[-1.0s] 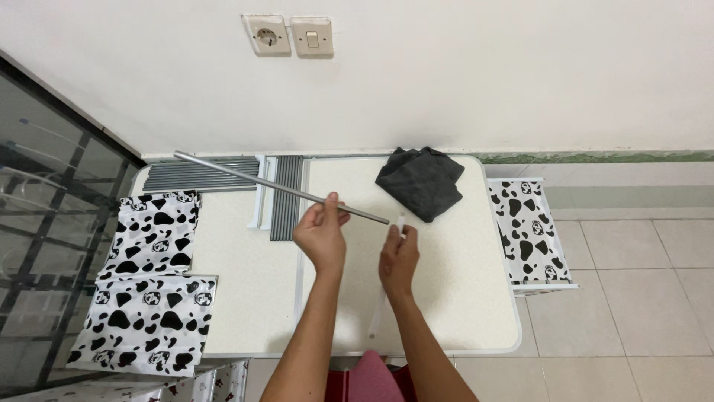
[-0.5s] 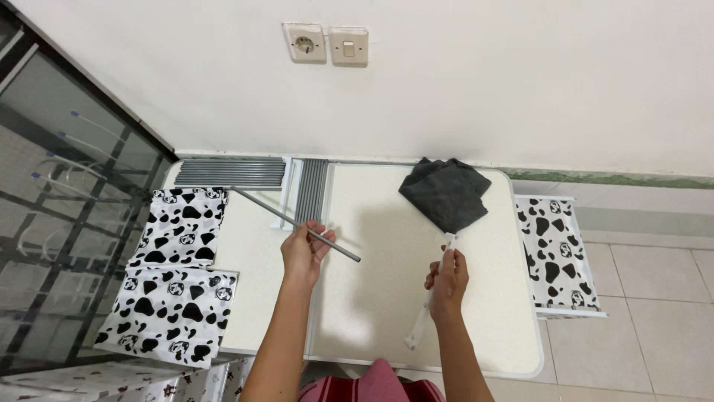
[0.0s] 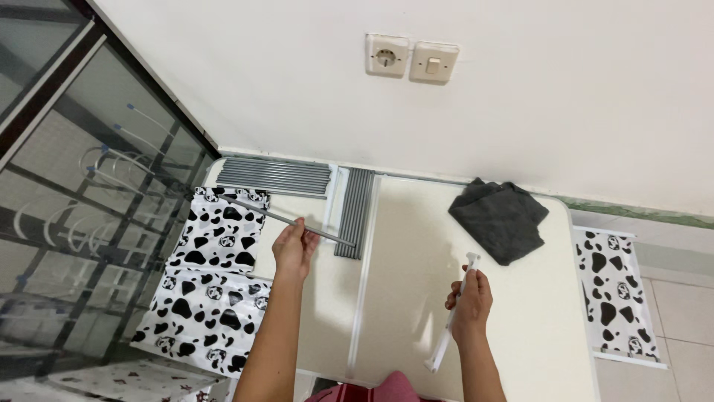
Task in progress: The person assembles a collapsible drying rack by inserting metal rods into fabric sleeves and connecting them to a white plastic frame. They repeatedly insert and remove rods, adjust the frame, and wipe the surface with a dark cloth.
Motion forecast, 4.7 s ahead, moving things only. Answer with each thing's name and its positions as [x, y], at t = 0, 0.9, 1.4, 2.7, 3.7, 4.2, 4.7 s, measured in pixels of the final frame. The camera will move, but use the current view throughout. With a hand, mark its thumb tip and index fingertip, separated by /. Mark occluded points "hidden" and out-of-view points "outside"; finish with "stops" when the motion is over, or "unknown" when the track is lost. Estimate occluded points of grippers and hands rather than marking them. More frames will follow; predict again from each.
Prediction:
long gray metal rod: [286, 220] [267, 184] stops
white plastic frame bar: [452, 314] [381, 284] [363, 252] [335, 197] stops
dark gray cloth: [500, 219] [500, 219] [500, 219] [500, 219] [471, 257] [444, 308] [444, 305]
left hand: [301, 219]/[304, 225] [287, 190]/[289, 194] [318, 219]/[318, 219] [327, 240]/[325, 228] [396, 300]/[389, 291] [406, 271]/[414, 301] [438, 308]/[429, 279]
right hand: [474, 272]/[461, 268] [410, 259]/[409, 262] [383, 228]/[384, 230] [371, 203]/[376, 208] [466, 292]/[465, 289] [475, 327]/[458, 295] [480, 296]/[462, 300]

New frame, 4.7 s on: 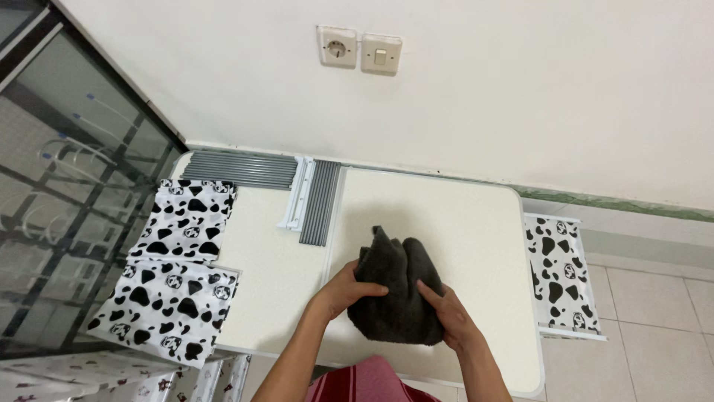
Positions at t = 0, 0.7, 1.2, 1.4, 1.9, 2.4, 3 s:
dark gray cloth: [396, 290] [337, 284] [306, 280] [296, 274] [285, 272] [288, 276] [278, 287]
cow-print fabric sleeve: [167, 309] [167, 309] [167, 309] [178, 305] [178, 298] stops
left hand: [385, 291]/[381, 266] [288, 286]/[284, 277] [190, 317]/[149, 353] [190, 317]/[164, 356] [174, 320]/[174, 335] [190, 333]/[176, 348] [186, 324]/[157, 352]
right hand: [427, 279]/[415, 286] [375, 286]/[373, 281] [349, 281]/[352, 279] [338, 275]/[343, 275] [330, 274]/[336, 275] [334, 278]/[343, 278] [328, 284]/[354, 281]

